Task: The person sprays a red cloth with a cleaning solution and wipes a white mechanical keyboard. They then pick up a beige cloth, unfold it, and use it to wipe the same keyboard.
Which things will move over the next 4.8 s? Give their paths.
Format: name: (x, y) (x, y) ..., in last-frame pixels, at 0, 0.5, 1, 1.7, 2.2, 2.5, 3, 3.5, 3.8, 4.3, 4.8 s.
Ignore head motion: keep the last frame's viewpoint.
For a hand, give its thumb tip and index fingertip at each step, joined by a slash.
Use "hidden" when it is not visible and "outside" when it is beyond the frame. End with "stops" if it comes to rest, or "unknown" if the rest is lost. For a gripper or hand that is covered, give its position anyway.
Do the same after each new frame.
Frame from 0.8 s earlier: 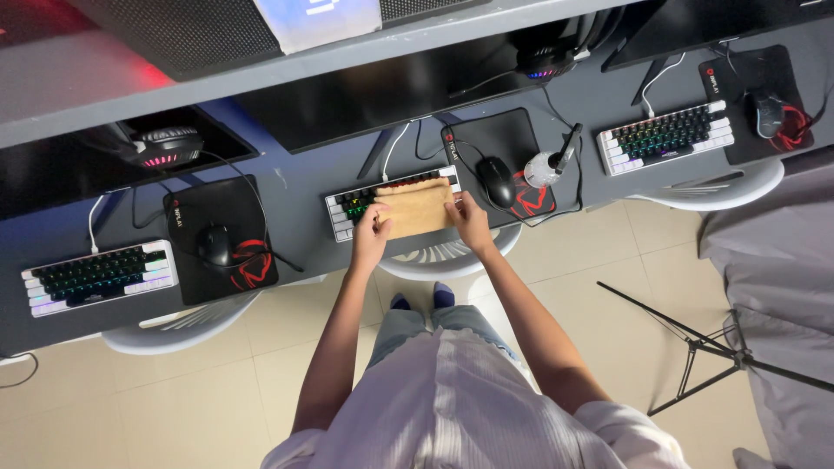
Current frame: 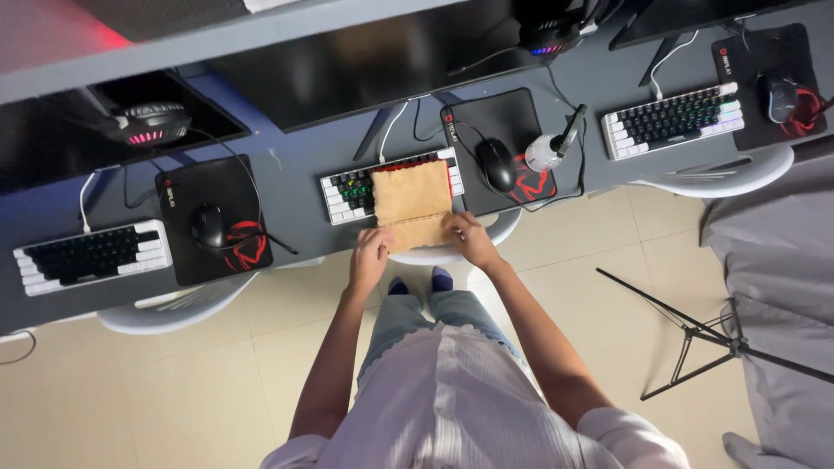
left hand: (384, 245)/(390, 241) (389, 237)/(384, 226) (384, 226)/(379, 225) (387, 226)/(378, 230) (380, 228)/(371, 228) (373, 226)/(383, 219) (378, 235)/(386, 216) (376, 209)/(376, 218) (386, 208)/(375, 213) (382, 207)/(369, 208) (377, 201)/(369, 203)
right hand: (455, 235)/(448, 226) (446, 227)/(446, 220) (445, 216)/(447, 209) (444, 216)/(451, 221) (447, 212)/(456, 212) (448, 209)/(439, 207) (453, 220)/(438, 205) (445, 187)/(446, 199) (440, 189)/(448, 191) (438, 194)/(449, 194) (439, 187)/(447, 179)

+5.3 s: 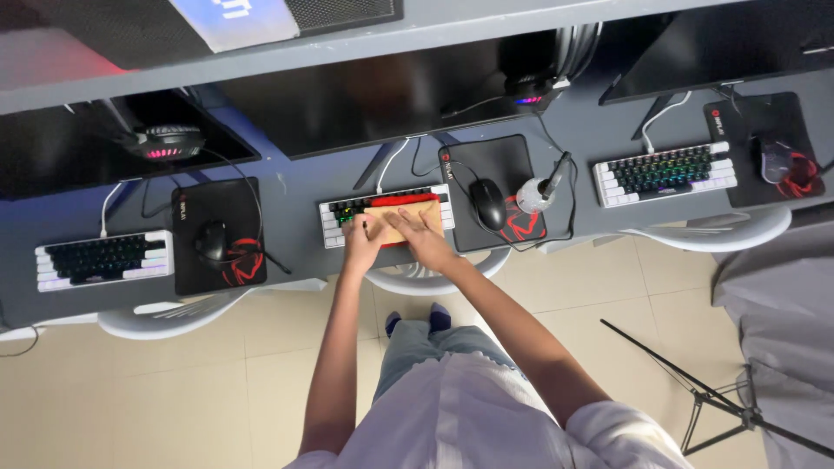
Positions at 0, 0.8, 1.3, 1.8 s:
beige cloth: (403, 221) (443, 315) (512, 344) (605, 358)
left hand: (380, 222)/(370, 217) (436, 271)/(437, 267) (470, 285)/(509, 302) (583, 346)/(594, 336)
right hand: (412, 243)/(387, 215) (452, 310)/(437, 295) (528, 355)/(527, 319) (617, 395)/(631, 382)

